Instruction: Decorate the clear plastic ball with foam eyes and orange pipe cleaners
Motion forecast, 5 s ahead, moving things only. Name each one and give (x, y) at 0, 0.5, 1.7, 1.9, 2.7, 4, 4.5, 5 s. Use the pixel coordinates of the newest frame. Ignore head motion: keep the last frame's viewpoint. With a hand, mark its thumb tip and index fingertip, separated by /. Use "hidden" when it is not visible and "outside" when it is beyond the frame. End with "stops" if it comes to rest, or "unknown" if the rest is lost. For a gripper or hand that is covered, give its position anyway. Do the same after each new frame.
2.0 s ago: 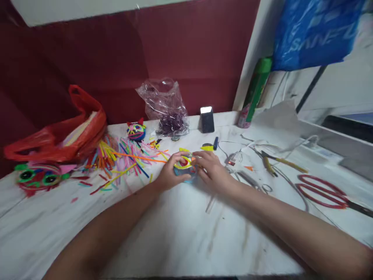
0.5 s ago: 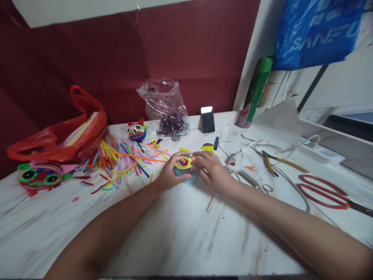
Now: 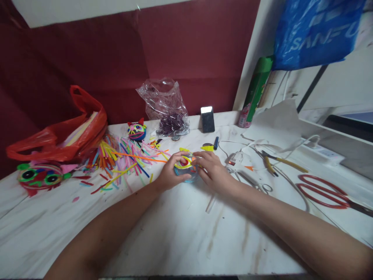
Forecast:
right hand: (199, 167)/(190, 166) (199, 168)/(190, 166) (199, 169)/(191, 166) (199, 169)/(191, 166) (199, 169)/(191, 167) (200, 170)/(192, 166) (209, 153)/(210, 159) (221, 141)/(222, 151)

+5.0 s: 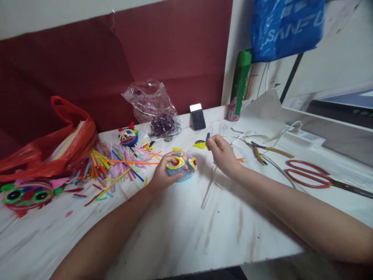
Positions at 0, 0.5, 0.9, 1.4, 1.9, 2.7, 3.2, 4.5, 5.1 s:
clear plastic ball with foam eyes: (182, 166) (180, 166) (179, 165) (180, 167) (181, 167) (177, 169) (175, 173) stops
white hot glue gun: (221, 161) (221, 161) (221, 161) (221, 161) (221, 161) (221, 161) (221, 161) (218, 159) (228, 150)
left hand: (184, 175)/(176, 164) (183, 176)/(176, 165) (181, 172)/(172, 162) (186, 178)/(179, 168) (186, 179)/(173, 153) (164, 161)/(171, 156) (175, 171)/(174, 158) (176, 172)/(176, 159) (174, 175)/(175, 160)
right hand: (208, 138)/(210, 147) (193, 157)/(193, 154) (191, 157)/(195, 149) (185, 176)/(185, 155) (185, 174)/(187, 157) (188, 174)/(192, 176) (191, 183)/(193, 187) (214, 160)/(216, 160) (234, 159)/(236, 159)

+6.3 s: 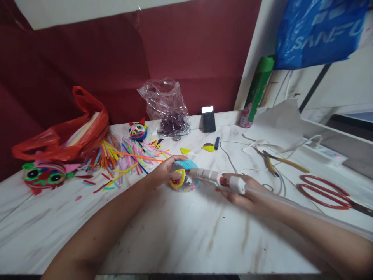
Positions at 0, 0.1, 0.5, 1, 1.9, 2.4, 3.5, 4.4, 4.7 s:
white hot glue gun: (221, 181) (219, 180) (221, 182) (224, 182) (221, 179) (223, 181) (224, 179) (229, 171) (227, 168)
right hand: (223, 191)/(222, 195) (222, 192)/(223, 195) (224, 192)/(227, 197) (225, 193)/(226, 196) (223, 191)/(225, 195) (225, 193)/(226, 196) (226, 191)/(223, 194) (235, 177)/(236, 174) (203, 189)/(192, 179)

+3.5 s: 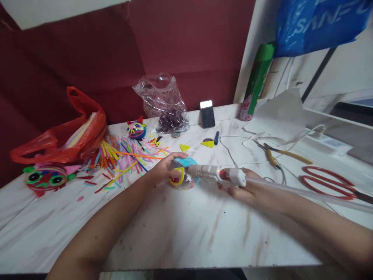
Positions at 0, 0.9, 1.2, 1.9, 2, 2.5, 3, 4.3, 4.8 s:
clear plastic ball with foam eyes: (185, 173) (185, 173) (185, 174) (185, 176) (185, 176) (185, 174) (188, 171) (181, 166) (181, 165)
white hot glue gun: (222, 175) (229, 166) (227, 164) stops
left hand: (181, 176)/(185, 158) (181, 175)/(185, 158) (184, 176)/(187, 159) (182, 166)/(189, 160) (182, 166)/(189, 160) (188, 165)/(186, 158) (190, 174)/(191, 162) (182, 170)/(178, 153) (178, 162)/(177, 153)
right hand: (225, 186)/(222, 190) (235, 172)/(236, 169) (202, 185)/(191, 176) (195, 184)/(191, 179) (196, 183)/(192, 176) (201, 175)/(192, 168) (202, 169)/(192, 162) (207, 169)/(199, 164) (206, 170)/(198, 166)

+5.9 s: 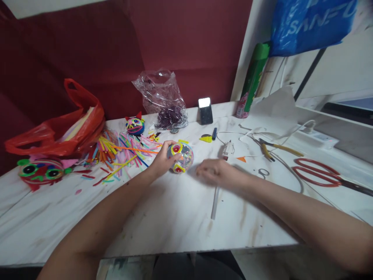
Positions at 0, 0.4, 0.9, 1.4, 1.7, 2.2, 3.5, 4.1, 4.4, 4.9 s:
clear plastic ball with foam eyes: (180, 157) (181, 157) (180, 157) (182, 157) (184, 159) (187, 161) (192, 165) (188, 162) (185, 161) (184, 162)
left hand: (179, 154)/(176, 146) (179, 154)/(176, 146) (180, 156)/(176, 146) (179, 153)/(177, 147) (187, 163)/(182, 148) (192, 167)/(185, 151) (197, 178)/(194, 154) (193, 178)/(188, 155) (188, 167)/(184, 151) (183, 158)/(182, 152)
right hand: (199, 176)/(197, 180) (204, 171)/(198, 175) (199, 172)/(193, 165) (200, 170)/(194, 156) (198, 168)/(193, 154) (195, 169)/(193, 151) (193, 174)/(191, 158) (197, 165)/(194, 151) (196, 168)/(193, 155) (194, 172)/(189, 157)

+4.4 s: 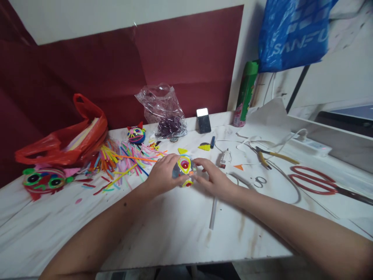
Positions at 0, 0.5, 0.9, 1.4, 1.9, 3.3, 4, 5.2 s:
clear plastic ball with foam eyes: (184, 170) (183, 171) (180, 172) (181, 173) (181, 172) (176, 169) (179, 172) (179, 173)
white hot glue gun: (223, 165) (223, 165) (223, 165) (223, 165) (223, 165) (223, 166) (224, 154) (214, 175)
left hand: (187, 175)/(183, 160) (181, 166)/(181, 160) (176, 161)/(177, 164) (177, 164)/(176, 162) (178, 163)/(178, 161) (172, 170)/(169, 156) (173, 180)/(173, 158) (178, 184)/(177, 160)
right hand: (194, 176)/(191, 163) (193, 180)/(187, 165) (191, 185)/(183, 169) (192, 186)/(182, 172) (195, 179)/(183, 168) (228, 173)/(231, 170) (222, 161)/(215, 168) (214, 184)/(210, 188)

